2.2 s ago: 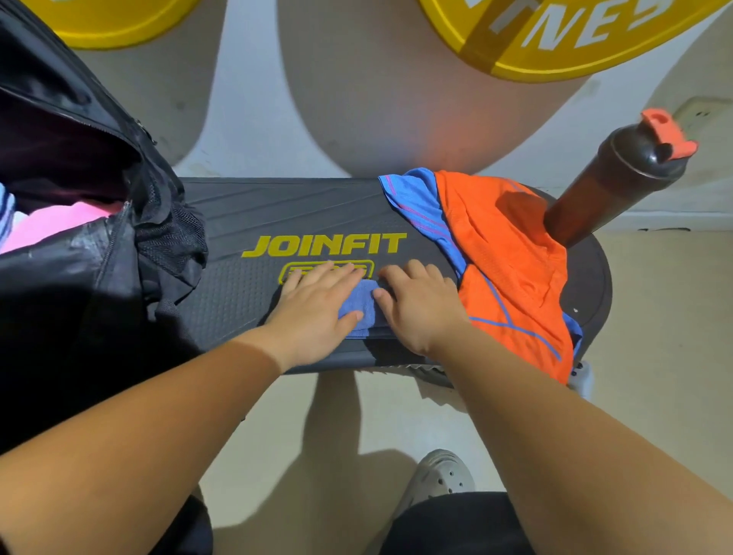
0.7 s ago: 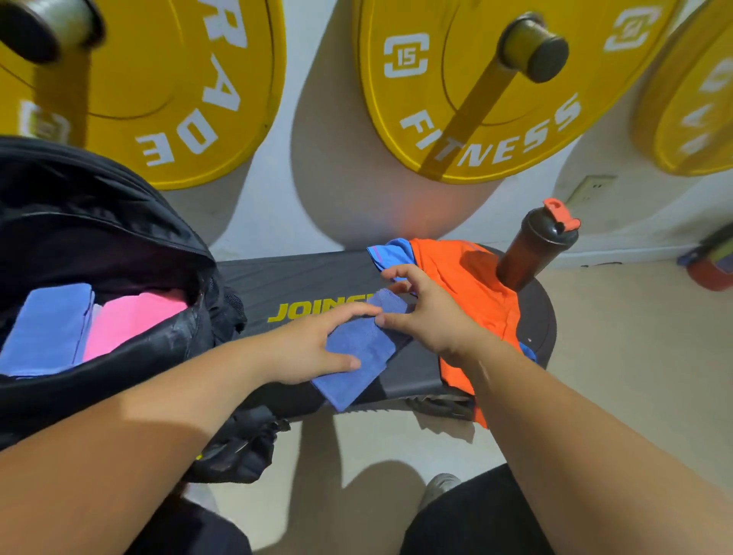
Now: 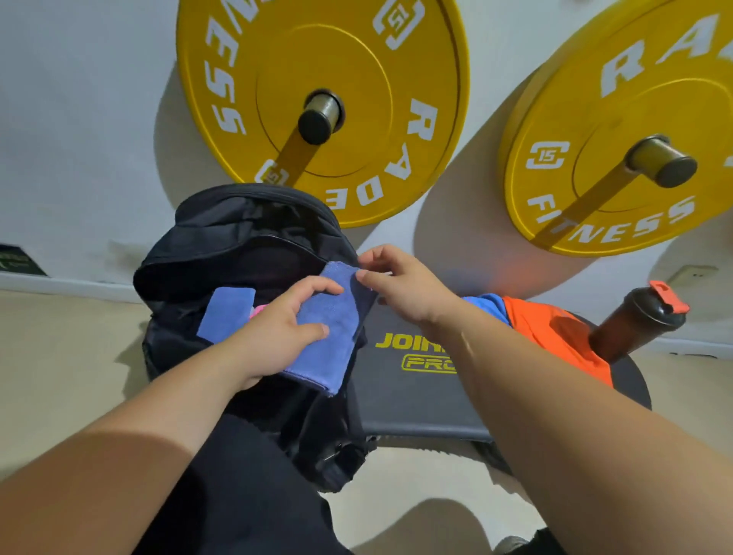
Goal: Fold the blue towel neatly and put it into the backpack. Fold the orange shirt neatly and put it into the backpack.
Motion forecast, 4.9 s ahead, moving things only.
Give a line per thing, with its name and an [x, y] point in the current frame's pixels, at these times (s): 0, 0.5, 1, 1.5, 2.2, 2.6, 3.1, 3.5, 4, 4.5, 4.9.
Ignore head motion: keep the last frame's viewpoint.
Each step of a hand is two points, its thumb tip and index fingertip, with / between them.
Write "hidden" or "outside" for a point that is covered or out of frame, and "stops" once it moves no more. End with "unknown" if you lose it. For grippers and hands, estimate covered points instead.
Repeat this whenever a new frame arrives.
folded blue towel: [329, 326] [246, 315] [274, 322] [264, 325] [267, 312] stops
orange T-shirt: [558, 336] [558, 336] [558, 336] [558, 336] [558, 336] [558, 336] [613, 368] [623, 352] [571, 374] [498, 383] [522, 370]
left hand: [324, 328]/[342, 291] [253, 307]/[261, 279] [279, 325]/[278, 302] [271, 340]/[271, 304] [369, 320]/[363, 294] [509, 380]/[503, 351] [547, 423]/[545, 396] [526, 348]/[528, 363] [495, 369]/[503, 371] [439, 378]/[439, 384] [490, 376]/[478, 345]
right hand: [358, 274]/[358, 266] [307, 247]/[297, 201] [317, 242]/[298, 192] [329, 251]/[303, 202] [423, 311]/[404, 270] [557, 401]/[556, 378] [567, 406]/[566, 411] [563, 370]/[547, 362] [533, 393]/[516, 392] [499, 421]/[485, 380] [488, 347]/[492, 357]

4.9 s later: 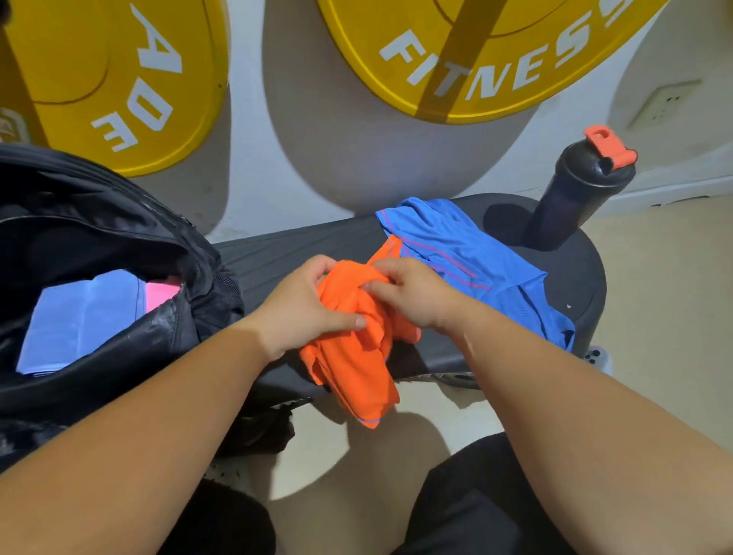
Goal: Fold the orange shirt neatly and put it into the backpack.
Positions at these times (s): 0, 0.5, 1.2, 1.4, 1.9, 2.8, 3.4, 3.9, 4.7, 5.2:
orange T-shirt: [355, 326] [411, 319] [376, 376] [379, 371] [381, 374] [309, 413] [328, 412] [328, 436] [364, 324] [372, 297]
left hand: [360, 323]/[348, 284] [307, 293]/[313, 294] [369, 375]/[353, 332] [368, 372]/[339, 338] [301, 349]/[303, 344] [246, 339]/[196, 321] [184, 293]/[207, 308] [171, 280]/[195, 296] [294, 271]/[276, 253] [302, 236]/[284, 206]
right hand: [364, 283]/[370, 295] [459, 259]/[461, 278] [412, 247]/[386, 255] [410, 223]/[406, 234] [448, 231]/[442, 252] [466, 337]/[472, 323] [503, 332]/[502, 286] [509, 318]/[560, 343] [490, 238]/[499, 239] [468, 184]/[468, 186]

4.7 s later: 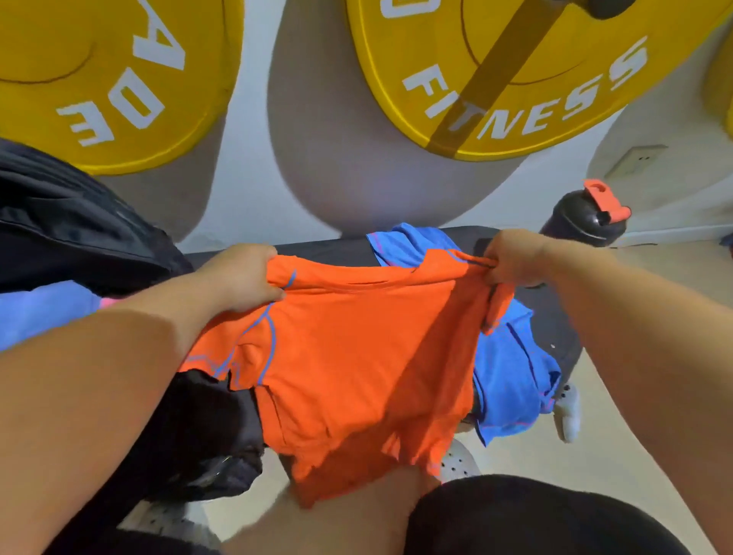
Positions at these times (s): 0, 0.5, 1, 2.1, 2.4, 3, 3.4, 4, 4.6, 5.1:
orange T-shirt: [361, 360] [362, 327] [369, 337] [377, 329] [371, 331] [352, 340] [349, 338] [351, 338] [358, 336] [365, 337]
left hand: [283, 296]/[266, 276] [289, 254]/[272, 221] [390, 293]/[374, 252] [394, 302]/[375, 258] [366, 293]/[351, 254] [263, 275]/[241, 254] [249, 282]/[238, 279] [248, 272]/[244, 250] [291, 240]/[297, 230] [295, 246]/[267, 252]
right hand: [490, 276]/[498, 278] [463, 217]/[462, 219] [453, 244]/[461, 253] [466, 236]/[456, 211] [411, 236]/[395, 224] [345, 284]/[357, 246] [336, 293]/[346, 255] [336, 294]/[346, 255] [355, 278]/[359, 257] [405, 231]/[421, 237]

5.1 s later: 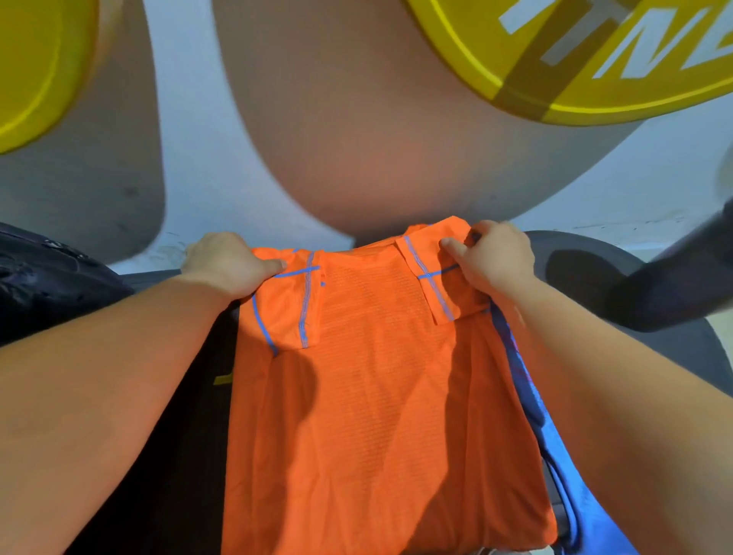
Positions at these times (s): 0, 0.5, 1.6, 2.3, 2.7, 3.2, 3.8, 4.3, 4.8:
orange T-shirt: [384, 395] [377, 393] [368, 390] [369, 445] [369, 420] [366, 435] [366, 430] [368, 424] [370, 417]
left hand: [286, 262]/[246, 272] [281, 270]/[266, 254] [249, 254]/[253, 228] [268, 437]/[260, 383] [318, 403]/[306, 362] [292, 421]/[292, 408] [299, 347]/[294, 318] [298, 335]/[282, 313] [286, 316]/[293, 291]
right hand: [443, 239]/[466, 248] [430, 227]/[429, 210] [475, 223]/[456, 213] [462, 388]/[469, 337] [425, 350]/[421, 340] [433, 448]/[444, 417] [430, 313]/[431, 293] [424, 309]/[426, 292] [440, 279]/[437, 270]

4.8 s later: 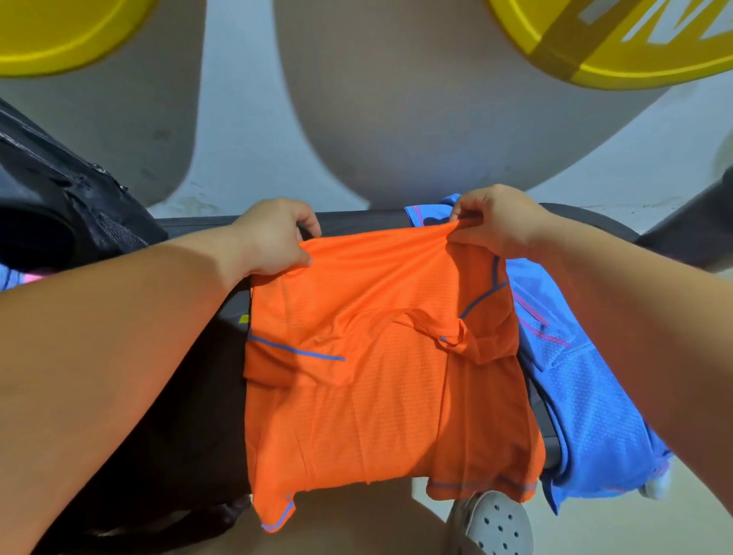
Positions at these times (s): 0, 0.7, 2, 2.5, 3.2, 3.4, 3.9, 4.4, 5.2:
orange T-shirt: [384, 360] [377, 319] [368, 344] [372, 344] [386, 343] [388, 343] [398, 349] [472, 341] [470, 339]
left hand: [308, 264]/[317, 241] [293, 251]/[298, 243] [339, 348]/[322, 291] [340, 350]/[316, 287] [298, 337]/[270, 279] [281, 331]/[269, 264] [336, 320]/[328, 230] [513, 320]/[504, 253] [474, 364]/[462, 366]
right hand: [456, 238]/[454, 230] [472, 258]/[471, 249] [384, 343]/[390, 285] [410, 344]/[426, 277] [330, 354]/[358, 283] [331, 354]/[358, 283] [392, 295]/[397, 258] [581, 273]/[520, 269] [557, 263]/[496, 297]

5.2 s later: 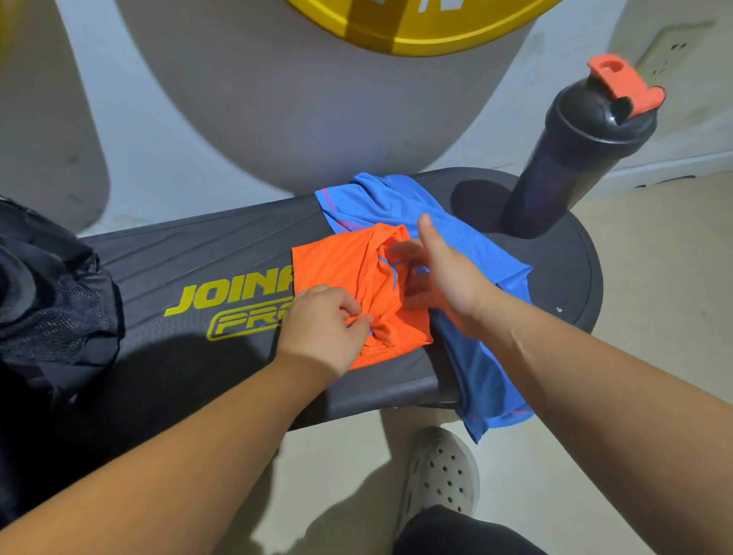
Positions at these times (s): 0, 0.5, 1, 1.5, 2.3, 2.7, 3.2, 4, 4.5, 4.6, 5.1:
orange T-shirt: [361, 295] [359, 288] [362, 298] [367, 304] [354, 277] [350, 301] [363, 304] [347, 308] [293, 304] [289, 303] [353, 311]
left hand: [369, 318]/[359, 321] [411, 313]/[424, 309] [353, 322]/[327, 274] [346, 278]/[322, 226] [313, 241]/[308, 237] [321, 329]/[315, 321] [353, 305]/[352, 265] [343, 311]/[312, 288] [276, 294]/[256, 256] [272, 298]/[265, 261] [364, 282]/[361, 246]
right hand: [420, 215]/[383, 256] [437, 207]/[401, 252] [394, 311]/[386, 258] [369, 273]/[365, 230] [383, 229]/[377, 220] [392, 315]/[389, 296] [367, 276]/[378, 264] [364, 329]/[361, 276] [318, 363]/[313, 308] [309, 361]/[309, 305] [398, 257]/[362, 258]

